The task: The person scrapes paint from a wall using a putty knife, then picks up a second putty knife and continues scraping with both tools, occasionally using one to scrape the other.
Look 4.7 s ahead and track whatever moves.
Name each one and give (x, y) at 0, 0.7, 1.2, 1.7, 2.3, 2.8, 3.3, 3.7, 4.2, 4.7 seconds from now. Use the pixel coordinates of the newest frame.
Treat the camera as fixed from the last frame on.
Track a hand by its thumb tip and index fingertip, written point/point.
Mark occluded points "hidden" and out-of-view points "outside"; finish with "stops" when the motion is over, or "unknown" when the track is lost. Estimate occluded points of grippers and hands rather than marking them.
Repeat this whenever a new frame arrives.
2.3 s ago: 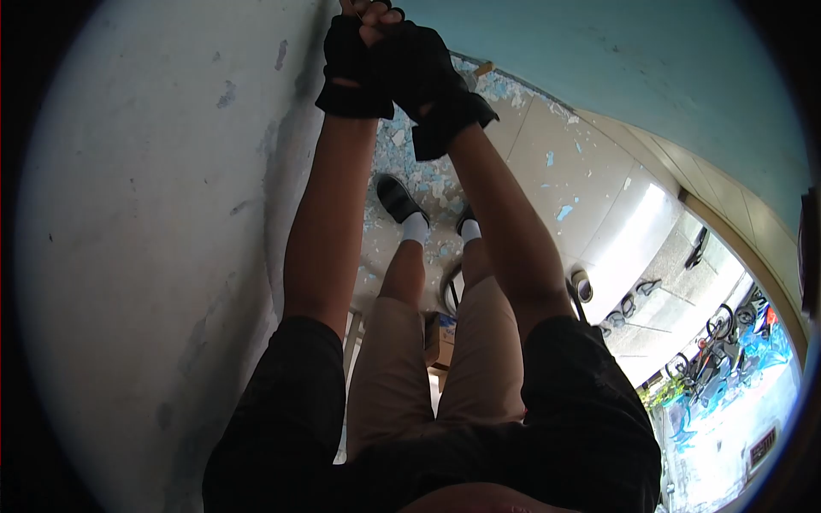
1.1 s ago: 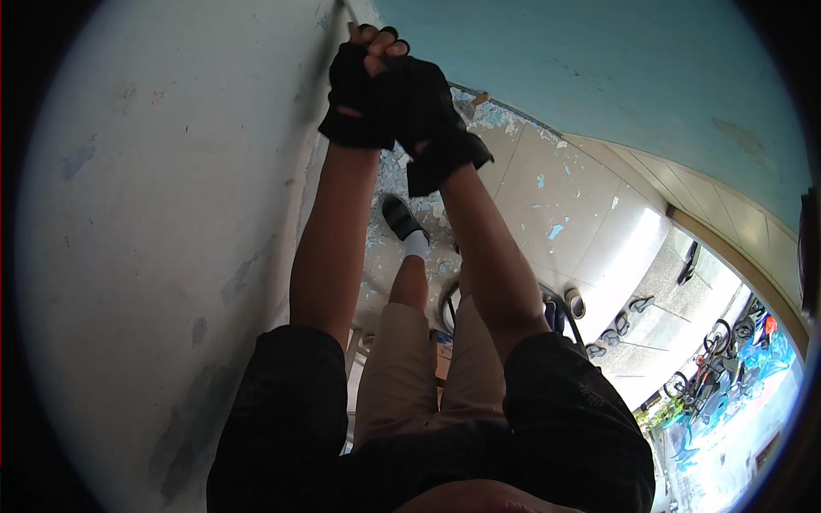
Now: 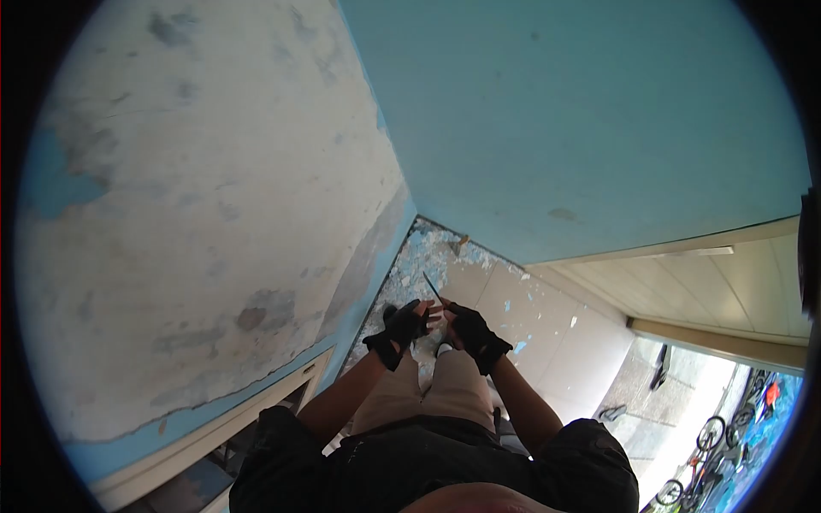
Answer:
putty knife with narrow steel blade and dark handle: (436, 292) (427, 228) (460, 189) (458, 244) (409, 267) hidden hidden hidden (386, 254) (387, 260)
left hand: (423, 299)/(434, 300) (393, 254)/(416, 249) (333, 274)/(341, 256) (410, 306)/(412, 295) (416, 258)/(421, 256) (390, 241)/(391, 240) (393, 240)/(392, 236) (398, 243)/(396, 239) (397, 245)/(397, 245) (395, 249)/(396, 251)
right hand: (446, 311)/(441, 300) (440, 262)/(435, 243) (482, 211)/(469, 195) (478, 259)/(458, 240) (420, 270)/(417, 266) (390, 257)/(390, 250) (391, 260)/(391, 255) (394, 260)/(396, 257) (398, 261)/(395, 258) (402, 264)/(397, 261)

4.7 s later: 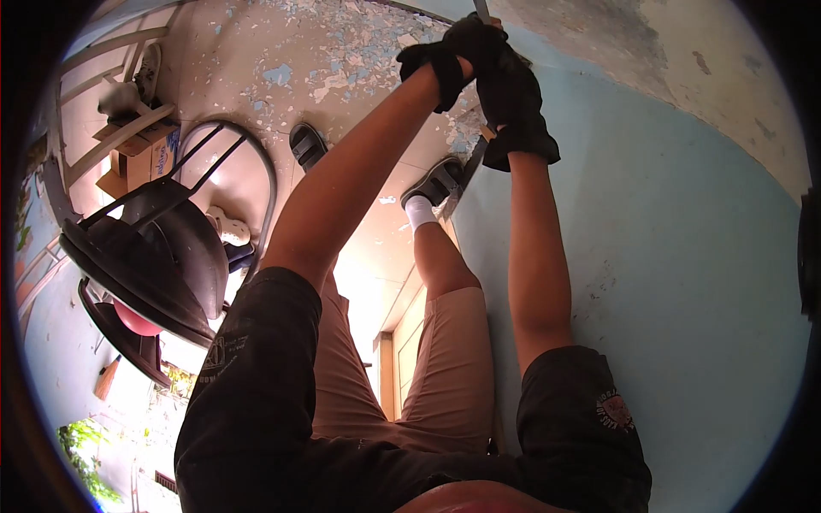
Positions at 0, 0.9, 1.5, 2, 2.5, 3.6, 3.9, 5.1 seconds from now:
putty knife with narrow steel blade and dark handle: (484, 14) (506, 29) (507, 32) (509, 34) (404, 6) (279, 478) outside hidden
left hand: (508, 34)/(499, 34) (502, 26)/(523, 44) (480, 4)/(486, 11) (510, 30)/(516, 39) (401, 8)/(422, 15) (190, 511)/(189, 474) outside unknown
right hand: (486, 53)/(488, 39) (510, 58)/(514, 47) (484, 26)/(482, 16) (510, 61)/(514, 50) (416, 37)/(421, 26) (304, 486)/(297, 476) outside/(284, 508) outside

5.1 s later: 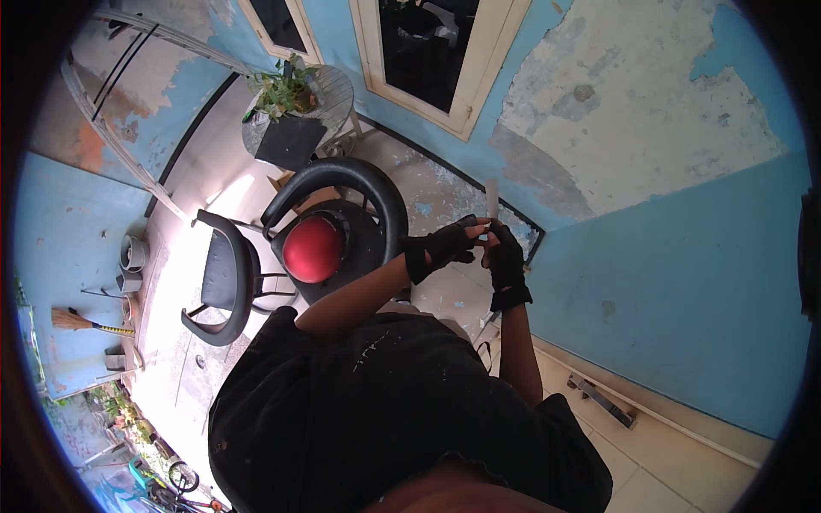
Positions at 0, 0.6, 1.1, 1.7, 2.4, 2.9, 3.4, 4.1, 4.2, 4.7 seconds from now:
putty knife with narrow steel blade and dark handle: (491, 214) (529, 208) (582, 210) (600, 194) (543, 201) (524, 192) (514, 171) (508, 175) (509, 176) (504, 172)
left hand: (482, 226)/(492, 221) (534, 221)/(538, 227) (585, 234)/(581, 231) (598, 208)/(596, 202) (544, 221)/(547, 218) (531, 205)/(531, 208) (524, 185)/(521, 183) (516, 188)/(517, 186) stops
right hand: (491, 235)/(491, 220) (523, 237)/(535, 224) (631, 231)/(595, 211) (607, 197)/(581, 183) (543, 219)/(554, 208) (530, 198)/(528, 199) (516, 198)/(517, 188) (510, 187)/(509, 186) stops

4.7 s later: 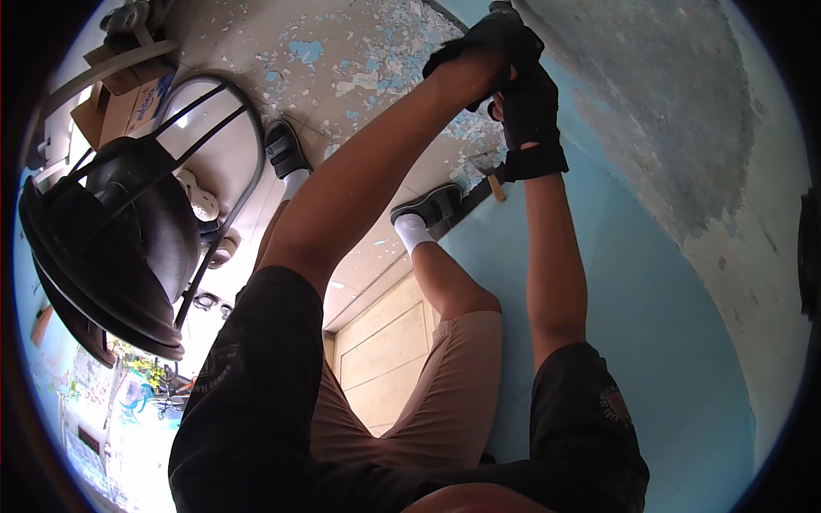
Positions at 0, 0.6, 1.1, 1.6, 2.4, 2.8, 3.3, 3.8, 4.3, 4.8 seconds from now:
putty knife with narrow steel blade and dark handle: (502, 6) (502, 1) (499, 7) hidden hidden (507, 2) outside outside outside outside
left hand: (525, 54)/(522, 50) (526, 54)/(520, 47) (510, 50)/(509, 44) (496, 42)/(493, 39) (501, 46)/(497, 43) (513, 65)/(516, 59) (520, 50)/(518, 45) (517, 49)/(519, 41) (525, 47)/(519, 35) (542, 26)/(526, 14)
right hand: (499, 63)/(497, 73) (497, 59)/(504, 51) (476, 51)/(482, 50) (471, 41)/(472, 39) (470, 51)/(479, 42) (507, 66)/(501, 60) (498, 47)/(491, 51) (507, 59)/(508, 51) (494, 57)/(507, 45) (516, 32)/(526, 24)

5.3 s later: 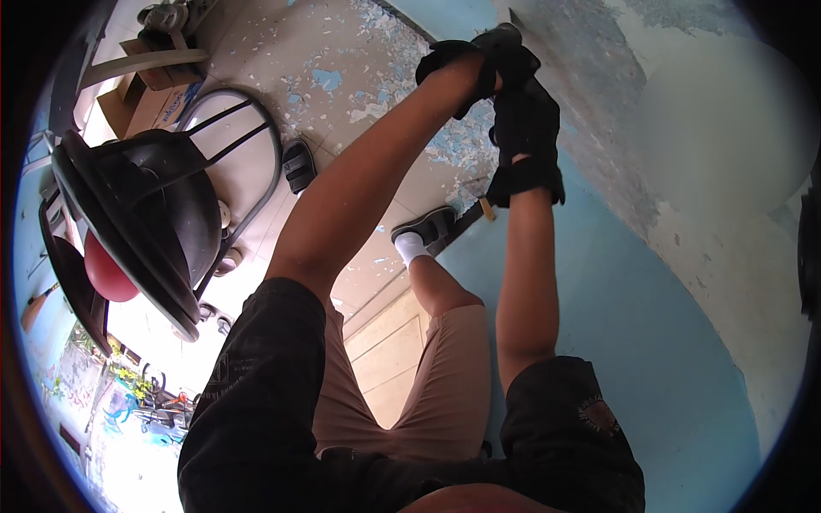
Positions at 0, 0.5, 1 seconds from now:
putty knife with narrow steel blade and dark handle: (505, 22) (483, 21) (496, 43)
left hand: (519, 62)/(510, 57) (489, 66)/(486, 56) (508, 93)/(514, 85)
right hand: (494, 77)/(494, 70) (469, 61)/(473, 63) (494, 89)/(491, 95)

